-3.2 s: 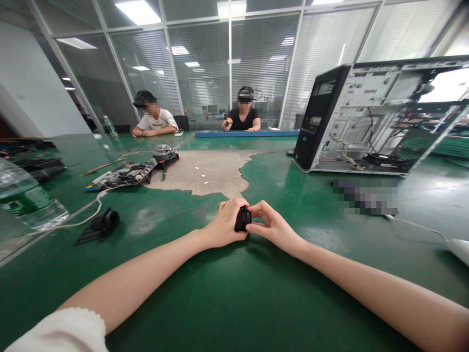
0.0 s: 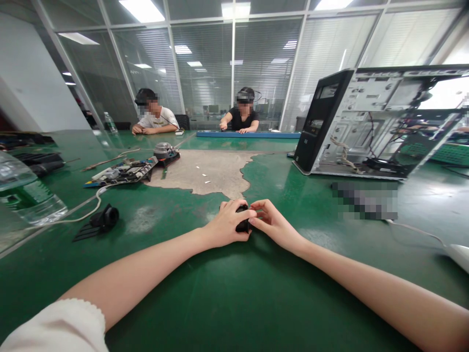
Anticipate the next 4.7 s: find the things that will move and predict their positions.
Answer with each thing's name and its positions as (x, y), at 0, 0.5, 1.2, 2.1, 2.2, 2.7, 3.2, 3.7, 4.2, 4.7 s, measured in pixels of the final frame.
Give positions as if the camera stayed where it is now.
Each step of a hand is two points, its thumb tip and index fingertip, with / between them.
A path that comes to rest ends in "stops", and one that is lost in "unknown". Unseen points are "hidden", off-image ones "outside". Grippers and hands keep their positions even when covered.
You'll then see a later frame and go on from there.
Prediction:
left hand: (248, 232)/(255, 217) (253, 231)/(260, 218) (252, 231)/(260, 215) (250, 233)/(252, 210) (249, 232)/(251, 210) (245, 230)/(248, 208) stops

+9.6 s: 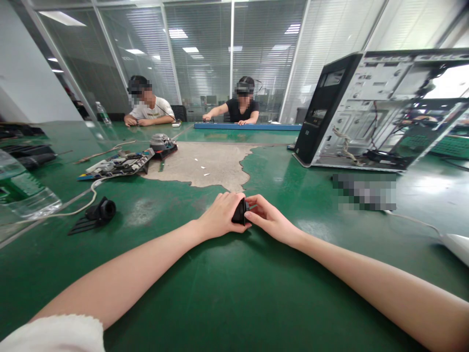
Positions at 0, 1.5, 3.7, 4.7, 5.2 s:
small black plastic part: (240, 212) (238, 207) (97, 251) (242, 213) (242, 213)
left hand: (248, 225)/(246, 202) (248, 219)/(242, 198) (113, 254)/(119, 238) (248, 231)/(255, 197) (246, 225)/(250, 201)
right hand: (247, 215)/(244, 205) (249, 211)/(249, 203) (249, 211)/(248, 208) (246, 220)/(255, 209) (248, 213)/(253, 209)

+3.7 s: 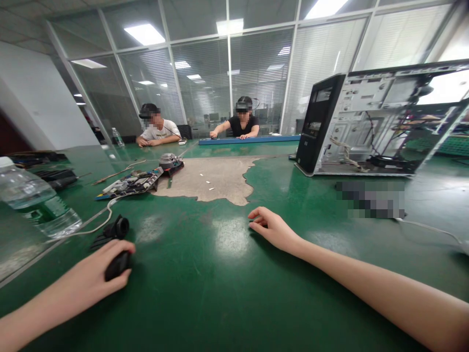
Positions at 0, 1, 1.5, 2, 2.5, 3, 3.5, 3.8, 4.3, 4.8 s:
small black plastic part: (118, 265) (245, 226) stops
left hand: (131, 267)/(135, 253) (252, 243)/(257, 210) (250, 237)/(253, 214) stops

